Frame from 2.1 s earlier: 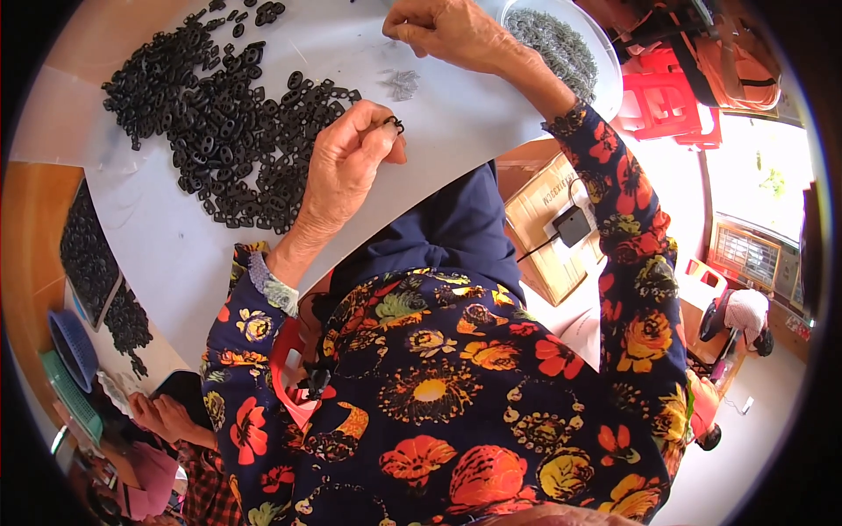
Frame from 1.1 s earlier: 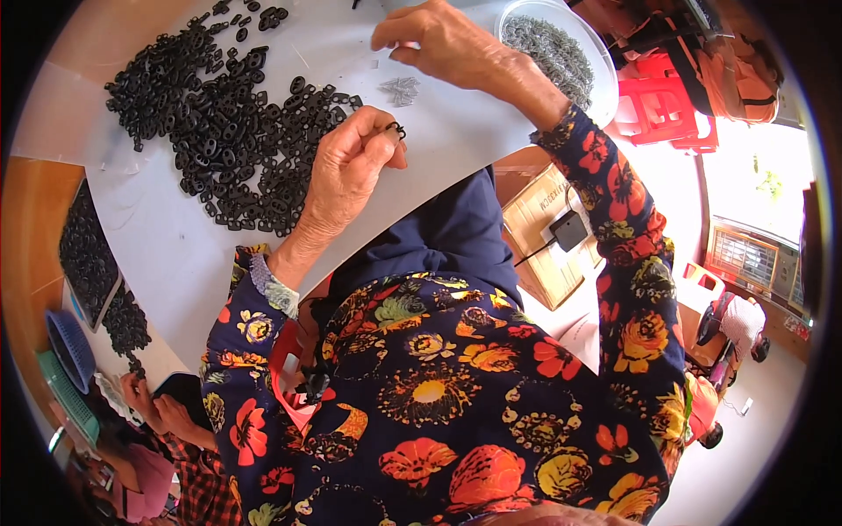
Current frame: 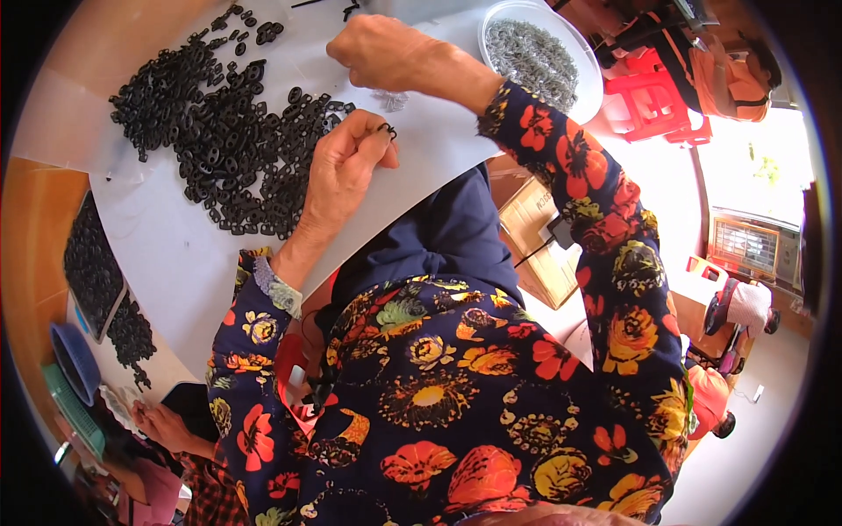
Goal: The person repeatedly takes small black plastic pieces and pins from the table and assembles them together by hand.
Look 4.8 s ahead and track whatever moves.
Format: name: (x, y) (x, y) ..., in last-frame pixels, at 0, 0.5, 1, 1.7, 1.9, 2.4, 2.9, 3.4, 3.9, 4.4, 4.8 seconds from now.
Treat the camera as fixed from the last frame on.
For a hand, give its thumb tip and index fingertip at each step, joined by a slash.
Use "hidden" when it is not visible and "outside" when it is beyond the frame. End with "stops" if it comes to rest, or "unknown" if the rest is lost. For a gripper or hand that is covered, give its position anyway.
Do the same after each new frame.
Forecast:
small black plastic buckle frame: (388, 131) (378, 126) (379, 126) (378, 123) (373, 119) (368, 115) (378, 110) (373, 115) (377, 105) stops
oval black plastic piece: (295, 95) (295, 95) (295, 95) (295, 95) (295, 95) (295, 95) (295, 84) (295, 76) (368, 98) (365, 88) (377, 92)
small metal pin: hidden (405, 115) (385, 122) (380, 123) (375, 120) hidden hidden hidden hidden hidden hidden
left hand: (385, 134)/(388, 143) (377, 128)/(383, 137) (373, 128)/(380, 136) (378, 132)/(382, 136) (370, 128)/(376, 130) (367, 122)/(377, 125) (292, 84)/(284, 91) (296, 81)/(284, 85) (351, 103)/(363, 112) (349, 94)/(358, 110) (367, 97)/(363, 120)
right hand: (362, 61)/(358, 57) (410, 116)/(402, 112) (389, 113)/(381, 97) (385, 114)/(384, 117) (382, 107)/(382, 114) (373, 104)/(376, 114) (385, 99)/(382, 107) (382, 106)/(380, 111) (384, 101)/(370, 98) (382, 109)/(374, 84) (386, 107)/(378, 82)

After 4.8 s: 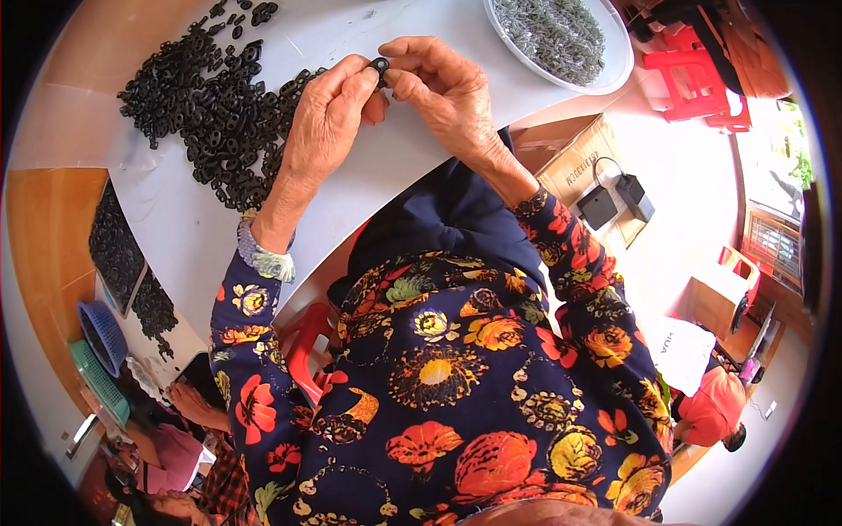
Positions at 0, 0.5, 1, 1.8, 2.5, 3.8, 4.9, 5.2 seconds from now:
oval black plastic piece: (379, 66) (378, 66) (376, 69) (381, 85) (386, 85) hidden hidden hidden
left hand: (371, 70)/(371, 93) (367, 66)/(370, 81) (367, 72)/(365, 87) (366, 77)/(366, 89) (373, 79)/(373, 89) (408, 102)/(405, 138) (415, 100)/(417, 133) (421, 100)/(420, 134)
right hand: (393, 79)/(384, 54) (392, 79)/(382, 54) (394, 79)/(383, 54) (378, 108)/(381, 79) (383, 102)/(389, 80) (427, 26)/(420, 20) (326, 47)/(319, 48) (319, 63)/(312, 61)

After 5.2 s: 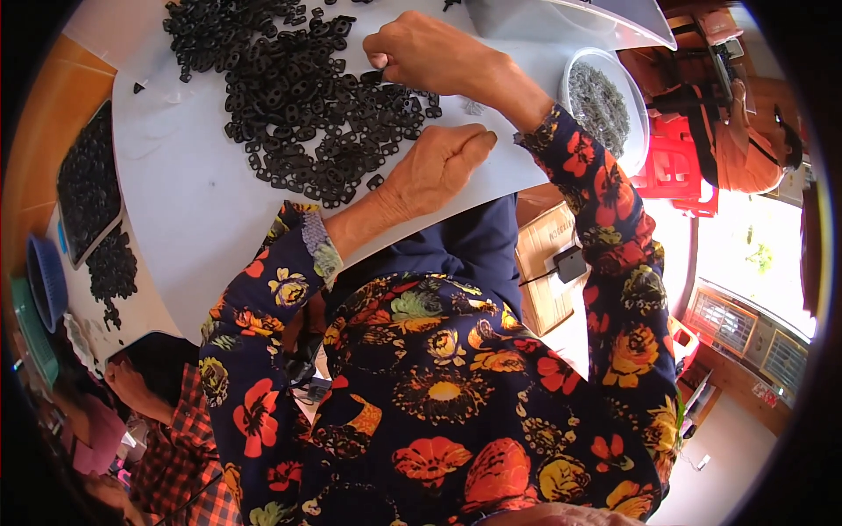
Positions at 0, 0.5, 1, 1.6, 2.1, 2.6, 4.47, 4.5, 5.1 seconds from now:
small black plastic buckle frame: hidden hidden (460, 101) (458, 104) (463, 120) (466, 122) (461, 115) stops
small metal pin: hidden hidden hidden hidden hidden hidden (467, 89) (468, 88) (466, 111)
left hand: (491, 136)/(472, 164) (483, 129)/(468, 156) (458, 105)/(460, 103) (454, 111)/(457, 103) (460, 119)/(462, 118) (460, 120)/(464, 122) (455, 120)/(455, 118) (455, 120)/(454, 118) (459, 122)/(461, 121)
right hand: (393, 63)/(387, 58) (410, 70)/(405, 60) (475, 99)/(468, 84) (476, 110)/(468, 105) (449, 61)/(448, 61) (444, 53)/(449, 43) (473, 103)/(470, 107) stops

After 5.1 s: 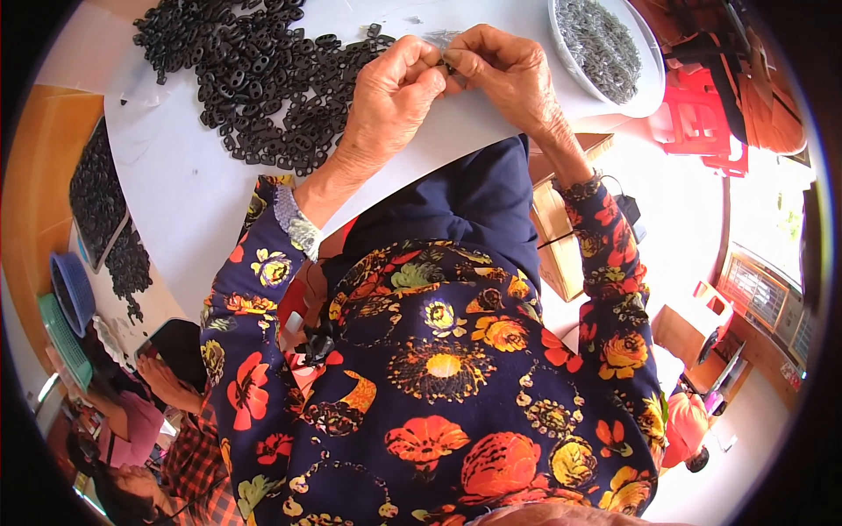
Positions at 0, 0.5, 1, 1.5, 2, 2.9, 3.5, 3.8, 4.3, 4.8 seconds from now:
small black plastic buckle frame: (445, 63) (447, 54) (446, 58) (446, 55) (447, 48) (445, 46) (445, 46) (440, 44) (440, 50) (442, 55)
oval black plastic piece: hidden (324, 40) (334, 37) (429, 32) (445, 28) (447, 32) (450, 33) (446, 33) (445, 44) (446, 50)
left hand: (438, 74)/(441, 73) (404, 40)/(405, 39) (325, 41)/(326, 28) (409, 32)/(412, 53) (431, 30)/(414, 37) (437, 30)/(427, 48) (440, 31)/(433, 50) (432, 29)/(421, 47) (429, 35)/(417, 50) (432, 38)/(424, 53)
right hand: (452, 53)/(447, 55) (454, 57)/(451, 56) (448, 66)/(446, 58) (458, 57)/(446, 43) (463, 52)/(454, 21) (461, 47)/(453, 17) (461, 45)/(453, 18) (448, 48)/(443, 22) (429, 66)/(442, 38) (433, 69)/(447, 43)

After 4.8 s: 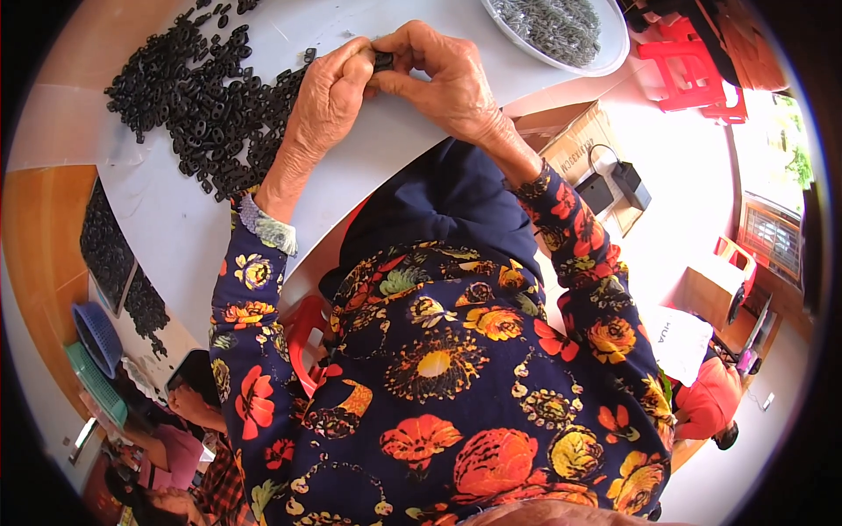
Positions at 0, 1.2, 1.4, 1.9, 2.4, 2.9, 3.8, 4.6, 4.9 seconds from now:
left hand: (368, 51)/(368, 66) (389, 71)/(392, 116) (382, 80)/(386, 123) (392, 82)/(392, 115) (357, 32)/(362, 47) (336, 27)/(342, 26) (277, 22)/(284, 21) (300, 18)/(306, 23) (290, 29)/(298, 27)
right hand: (376, 80)/(385, 52) outside outside (366, 22)/(362, 13) (360, 23)/(359, 28) (351, 13)/(349, 18) (348, 42)/(336, 31) (386, 8)/(384, 5) (381, 15)/(374, 12)

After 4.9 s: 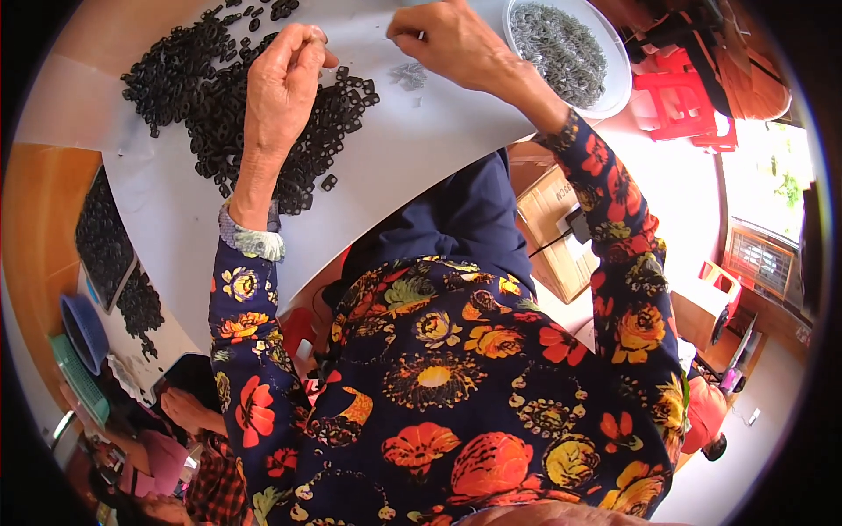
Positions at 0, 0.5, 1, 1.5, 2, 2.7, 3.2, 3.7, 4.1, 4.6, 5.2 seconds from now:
small black plastic buckle frame: hidden hidden hidden hidden hidden (395, 66) (366, 53) (361, 58) (375, 56) (380, 64) (380, 64)
left hand: (320, 40)/(327, 39) (273, 30)/(281, 30) (263, 24)/(271, 26) (276, 27)/(285, 29) (324, 63)/(322, 63) (342, 63)/(339, 61) (349, 39)/(346, 45) (360, 50)/(367, 51) (363, 56)/(374, 61) (368, 67)/(376, 71) (367, 70)/(377, 73)
right hand: (405, 37)/(399, 33) (353, 16)/(344, 13) (342, 22)/(334, 25) (322, 39)/(321, 41) (333, 31)/(324, 28) (403, 70)/(402, 66) (375, 64)/(374, 59) (380, 68)/(377, 54) (398, 43)/(389, 26) (392, 45)/(385, 29) (390, 49)/(384, 33)

